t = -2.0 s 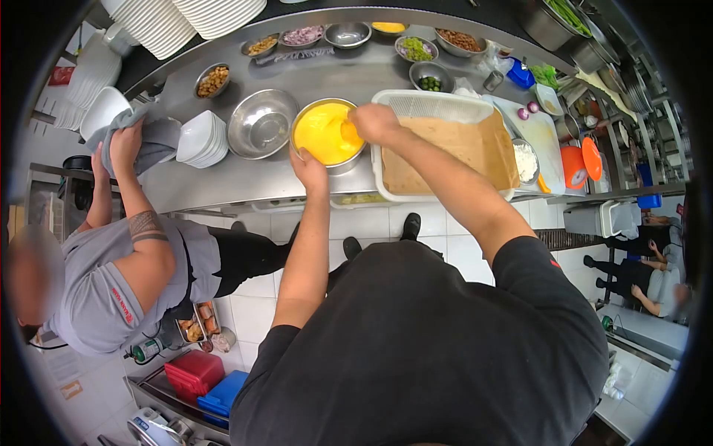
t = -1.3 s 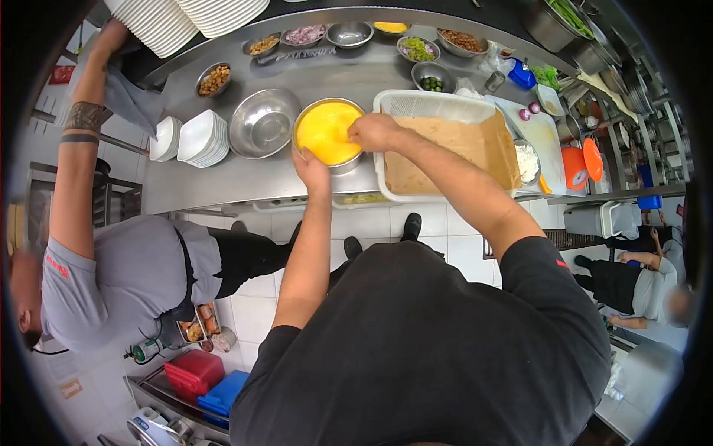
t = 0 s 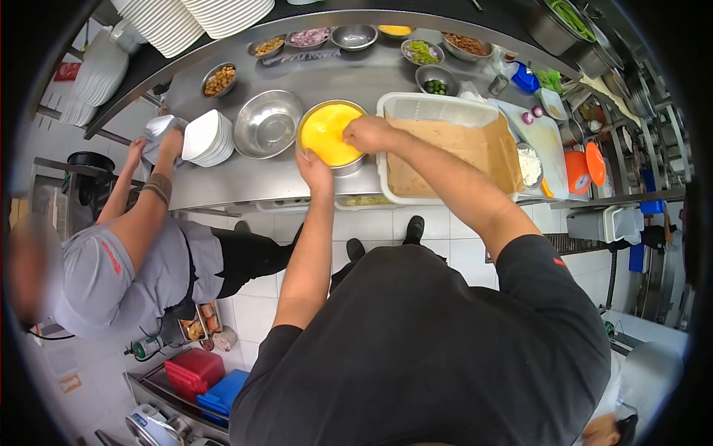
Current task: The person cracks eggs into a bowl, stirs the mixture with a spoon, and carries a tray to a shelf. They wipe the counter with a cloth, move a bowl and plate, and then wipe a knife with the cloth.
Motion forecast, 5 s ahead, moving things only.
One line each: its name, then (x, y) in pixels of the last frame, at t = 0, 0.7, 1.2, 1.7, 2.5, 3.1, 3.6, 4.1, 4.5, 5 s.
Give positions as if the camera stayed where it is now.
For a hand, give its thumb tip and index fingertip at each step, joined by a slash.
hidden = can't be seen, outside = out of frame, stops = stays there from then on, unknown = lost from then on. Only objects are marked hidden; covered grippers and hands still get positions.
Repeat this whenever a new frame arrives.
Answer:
metal spoon: (343, 138) (339, 124) (344, 129) (339, 134) (351, 138) (358, 136) (352, 120) (355, 123) (345, 124) (339, 120)
right hand: (352, 135)/(350, 136) (350, 124)/(347, 122) (350, 134)/(350, 134) (349, 140)/(347, 141) (361, 138)/(358, 137) (372, 134)/(367, 132) (368, 132)/(364, 130) (364, 134)/(362, 131) (351, 122)/(350, 123) (348, 120)/(344, 120)

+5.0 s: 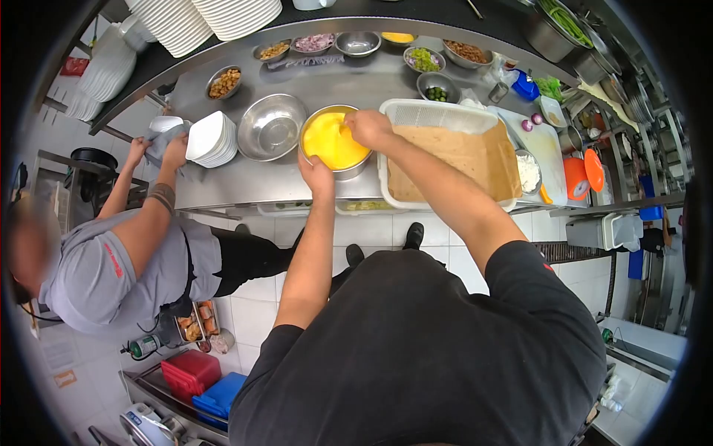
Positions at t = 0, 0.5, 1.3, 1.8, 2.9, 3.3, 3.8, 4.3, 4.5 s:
metal spoon: (342, 125) (341, 135) (338, 131) (346, 134) (361, 128) (355, 132) (342, 139) (347, 143) (351, 132)
right hand: (350, 125)/(347, 125) (347, 142)/(346, 141) (348, 140)/(347, 139) (355, 142)/(354, 142) (372, 139)/(369, 137) (363, 140)/(360, 139) (348, 138)/(346, 139) (351, 148)/(350, 147) (352, 137)/(350, 137)

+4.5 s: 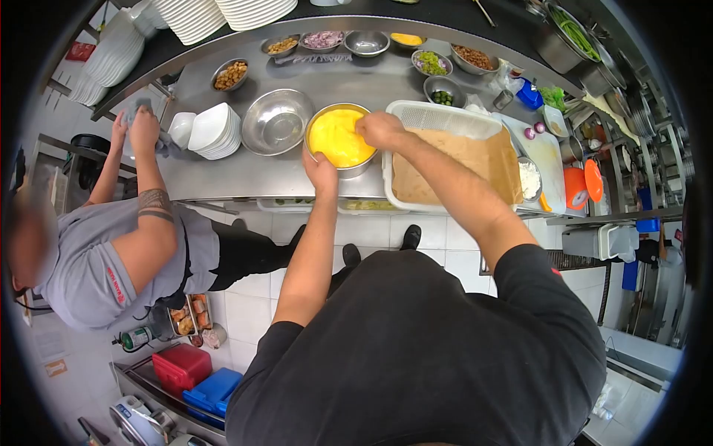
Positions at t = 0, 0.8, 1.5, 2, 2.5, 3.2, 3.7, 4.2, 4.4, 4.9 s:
metal spoon: (358, 130) (363, 128) (356, 135) (357, 129) (358, 135) (354, 125) (352, 138) (363, 134) (359, 111) (376, 136)
right hand: (359, 135)/(357, 136) (373, 137)/(369, 136) (364, 127)/(362, 129) (363, 127)/(361, 128) (359, 142)/(358, 142) (358, 129)/(357, 129) (361, 138)/(358, 137) (370, 133)/(367, 133) (376, 115)/(372, 112) (399, 164)/(397, 155)

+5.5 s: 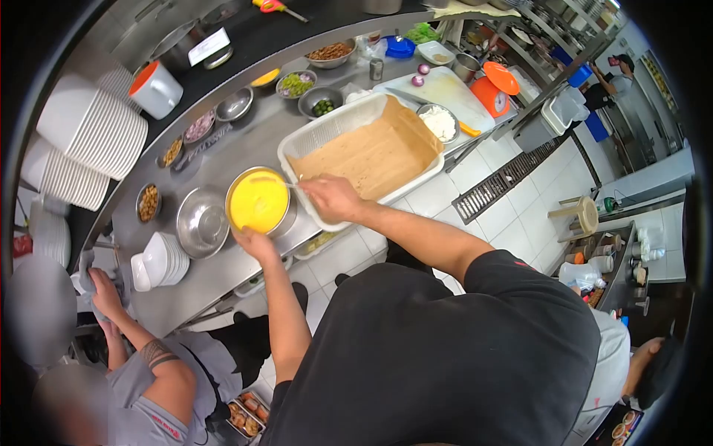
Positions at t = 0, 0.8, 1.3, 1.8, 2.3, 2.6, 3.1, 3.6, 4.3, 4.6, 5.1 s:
metal spoon: (281, 183) (469, 58) (469, 57) hidden hidden hidden hidden hidden hidden hidden hidden
white plastic tray lined with brown paper: (362, 156) (362, 156) (362, 156) (365, 162) (395, 244) (378, 345) (343, 424) outside (204, 424) (162, 388) (154, 362)
left hand: (244, 224)/(234, 217) (340, 301)/(324, 310) (354, 273)/(348, 285) (350, 221)/(351, 222) (391, 304)/(386, 297) (403, 377)/(399, 370) (388, 443)/(383, 439) outside outside outside outside
right hand: (312, 196)/(305, 192) (462, 62)/(460, 61) (445, 64)/(438, 65) (403, 90)/(395, 87) (415, 169)/(407, 151) (385, 303)/(365, 295) (335, 397)/(318, 388) (290, 433)/(291, 427) (221, 423)/(219, 419) (183, 395)/(181, 390) (176, 371)/(174, 369)

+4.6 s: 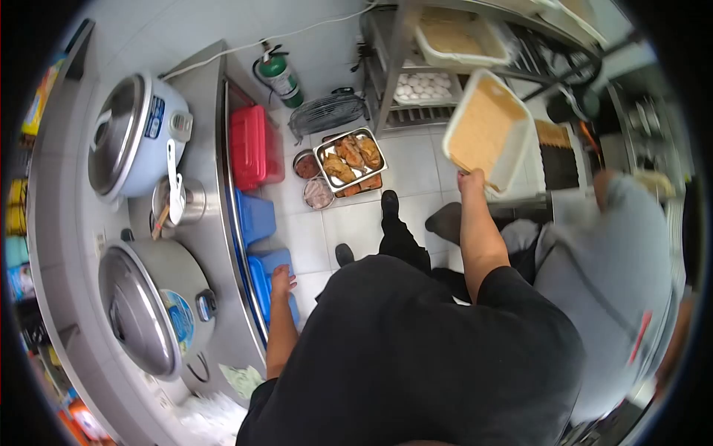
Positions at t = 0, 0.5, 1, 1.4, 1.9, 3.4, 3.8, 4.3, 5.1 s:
white plastic tray lined with brown paper: (488, 132) (509, 136) (499, 122) (500, 108) (497, 95) hidden hidden hidden hidden
left hand: (287, 265)/(286, 264) (318, 274)/(312, 277) (311, 251)/(304, 252) (318, 260)/(309, 262) (316, 237)/(305, 235) (384, 287)/(385, 272) (437, 329)/(444, 314) (491, 375)/(497, 366) (544, 414)/(553, 410)
right hand: (473, 166)/(476, 162) (489, 162)/(488, 156) (493, 142)/(493, 140) (505, 115)/(502, 119) (456, 131)/(455, 133) (405, 383)/(401, 382) (411, 400)/(407, 396) (426, 421)/(422, 420) (458, 438)/(455, 436)

